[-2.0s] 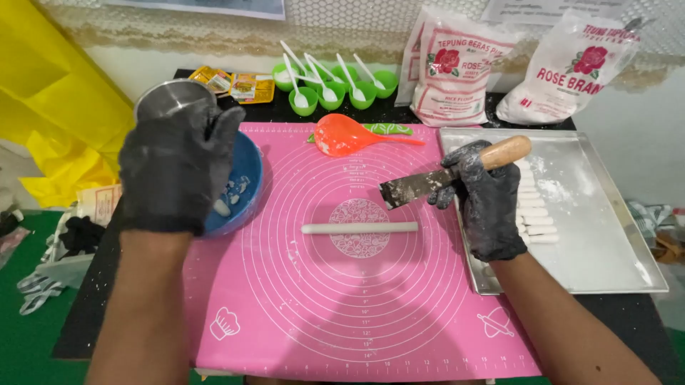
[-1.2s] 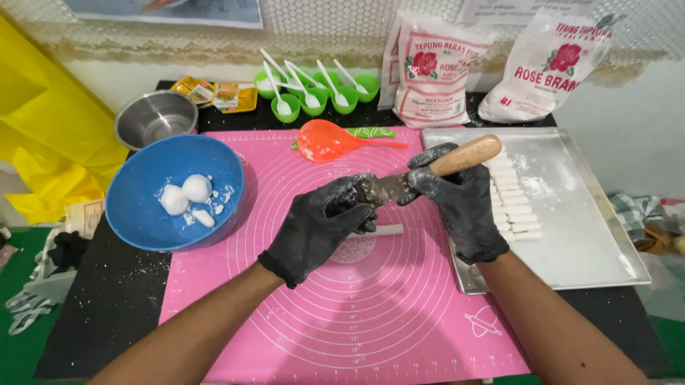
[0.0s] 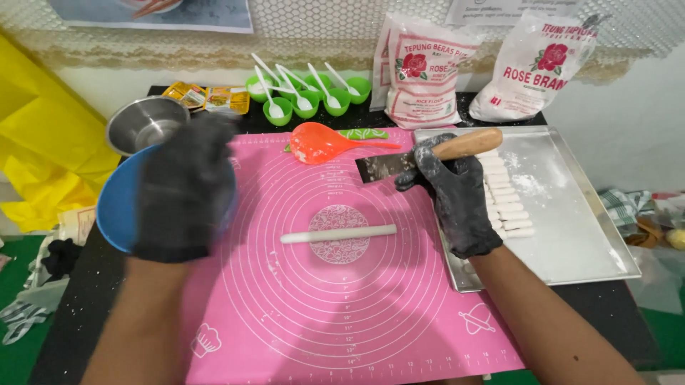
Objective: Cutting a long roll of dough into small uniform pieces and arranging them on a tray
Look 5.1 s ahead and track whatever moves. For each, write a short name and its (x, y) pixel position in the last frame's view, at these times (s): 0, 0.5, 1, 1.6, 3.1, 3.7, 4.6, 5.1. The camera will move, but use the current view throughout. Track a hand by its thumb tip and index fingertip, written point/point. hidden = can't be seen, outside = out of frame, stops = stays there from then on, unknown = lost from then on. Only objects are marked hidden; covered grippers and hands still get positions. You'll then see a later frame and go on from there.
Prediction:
wooden-handled metal dough scraper: (430, 155) (418, 156) (399, 162) (387, 170) (379, 177) (384, 175) (388, 186) (383, 193)
left hand: (232, 145)/(226, 124) (193, 175)/(196, 153) (366, 207)/(361, 184) (364, 224)/(365, 209) (363, 228)/(363, 215) (361, 219)/(359, 210) (360, 213)/(353, 207) (367, 235)/(360, 212)
right hand: (415, 151)/(417, 150) (404, 165)/(406, 156) (386, 175)/(395, 158) (373, 182)/(383, 166) (370, 189)/(378, 179) (375, 190)/(385, 175) (374, 203)/(385, 177) (369, 209)/(382, 169)

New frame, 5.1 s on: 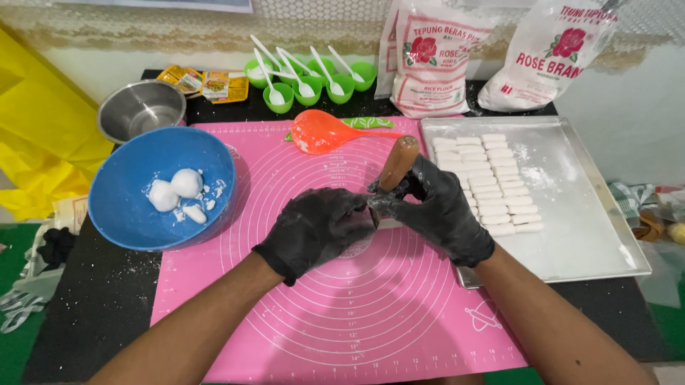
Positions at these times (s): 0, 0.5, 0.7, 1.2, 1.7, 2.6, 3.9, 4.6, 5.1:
wooden-handled metal dough scraper: (390, 184) (387, 187) (386, 187) (387, 191) (387, 193) (388, 196) (386, 202) (385, 197) (387, 188)
right hand: (375, 200)/(389, 159) (375, 207)/(387, 166) (373, 206)/(382, 174) (371, 209)/(379, 178) (367, 211)/(381, 174) (365, 214)/(376, 179) (364, 211)/(372, 179) (362, 212)/(371, 183) (371, 198)/(378, 178)

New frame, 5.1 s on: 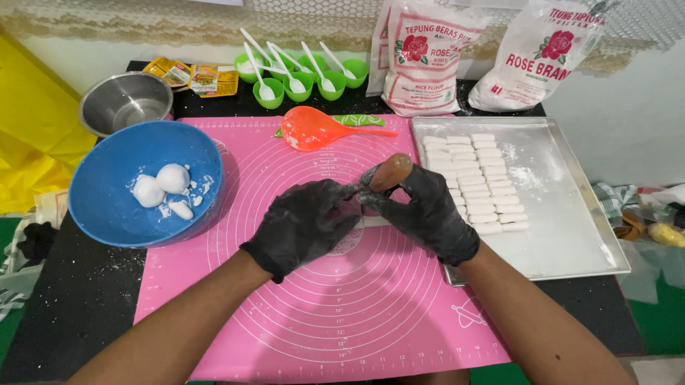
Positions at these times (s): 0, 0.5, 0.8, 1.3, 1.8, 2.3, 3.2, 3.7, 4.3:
wooden-handled metal dough scraper: (379, 186) (396, 174) (387, 169) (367, 166) (361, 167) (361, 168) (360, 170) (357, 172) (345, 182)
left hand: (355, 221)/(350, 195) (350, 200)/(349, 184) (356, 208)/(354, 194) (356, 208)/(344, 201) (355, 211)/(343, 206) (354, 210)/(341, 210) (355, 211)/(340, 209) (354, 211)/(338, 212) (353, 213)/(333, 215)
right hand: (363, 196)/(370, 176) (374, 186)/(380, 168) (361, 187)/(372, 166) (355, 199)/(360, 173) (359, 201)/(360, 171) (359, 201)/(361, 171) (353, 202)/(356, 174) (357, 203)/(356, 177) (362, 210)/(354, 186)

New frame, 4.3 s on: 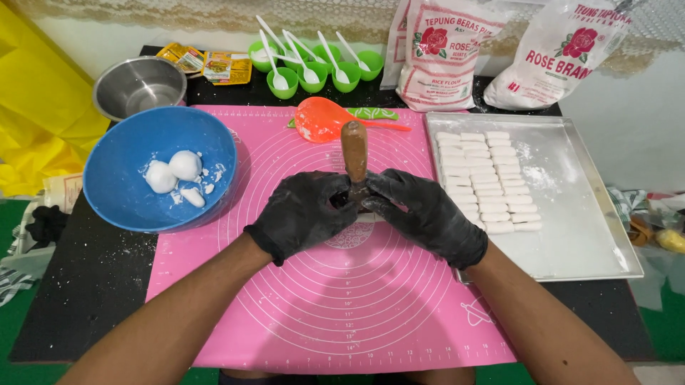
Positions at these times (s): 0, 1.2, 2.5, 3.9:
wooden-handled metal dough scraper: (356, 174) (367, 157) (363, 177) (362, 180)
left hand: (363, 206)/(342, 207) (368, 187)/(360, 154) (367, 194)/(353, 182) (366, 197)/(349, 186)
right hand: (372, 204)/(365, 179) (368, 199)/(371, 162) (355, 212)/(359, 178) (357, 213)/(357, 186)

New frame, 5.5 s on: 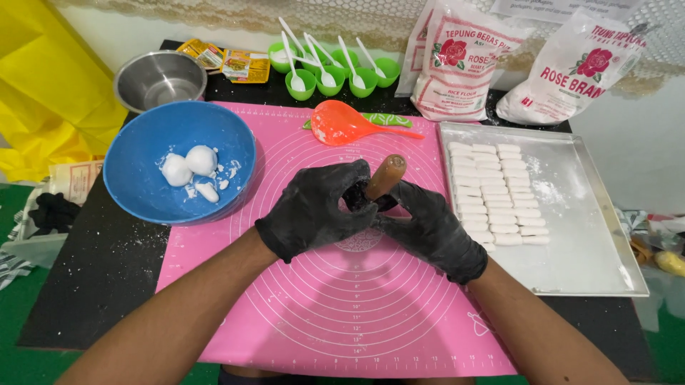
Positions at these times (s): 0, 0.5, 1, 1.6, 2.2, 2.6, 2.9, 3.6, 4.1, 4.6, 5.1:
wooden-handled metal dough scraper: (374, 191) (379, 181) (366, 159) (353, 143) (355, 155) (354, 155) (354, 154) (354, 155) (352, 155) (344, 155) (332, 157)
left hand: (376, 210)/(362, 193) (376, 198)/(367, 177) (370, 174)/(356, 147) (359, 163)/(346, 143) (366, 168)/(350, 161) (364, 166)/(350, 160) (362, 165)/(348, 161) (360, 166)/(347, 162) (358, 165)/(345, 163) (354, 166)/(342, 157) (352, 149)/(335, 144)
right hand: (373, 221)/(375, 192) (374, 212)/(379, 183) (395, 184)/(397, 153) (356, 160)/(358, 138) (354, 185)/(365, 165) (351, 187)/(362, 166) (351, 187)/(363, 163) (351, 188)/(363, 166) (349, 188)/(363, 165) (353, 188)/(359, 162) (349, 188)/(349, 167)

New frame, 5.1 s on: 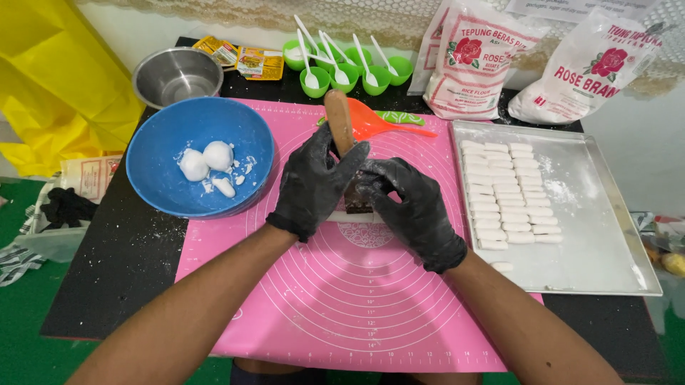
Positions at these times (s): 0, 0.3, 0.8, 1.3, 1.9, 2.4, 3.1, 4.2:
wooden-handled metal dough scraper: (348, 154) (357, 145) (357, 154) (361, 162) (361, 169) (362, 169) (360, 171) (357, 181)
left hand: (369, 147)/(350, 142) (376, 149)/(348, 125) (371, 157)/(349, 132) (374, 163)/(359, 137) (374, 164)/(360, 140) (374, 165)/(358, 139) (373, 166)/(357, 140) (377, 169)/(364, 145)
right hand: (364, 185)/(365, 164) (375, 178)/(381, 159) (352, 198)/(360, 174) (351, 204)/(360, 174) (351, 209)/(357, 183) (349, 208)/(356, 185) (346, 209)/(352, 189) (347, 214)/(349, 185)

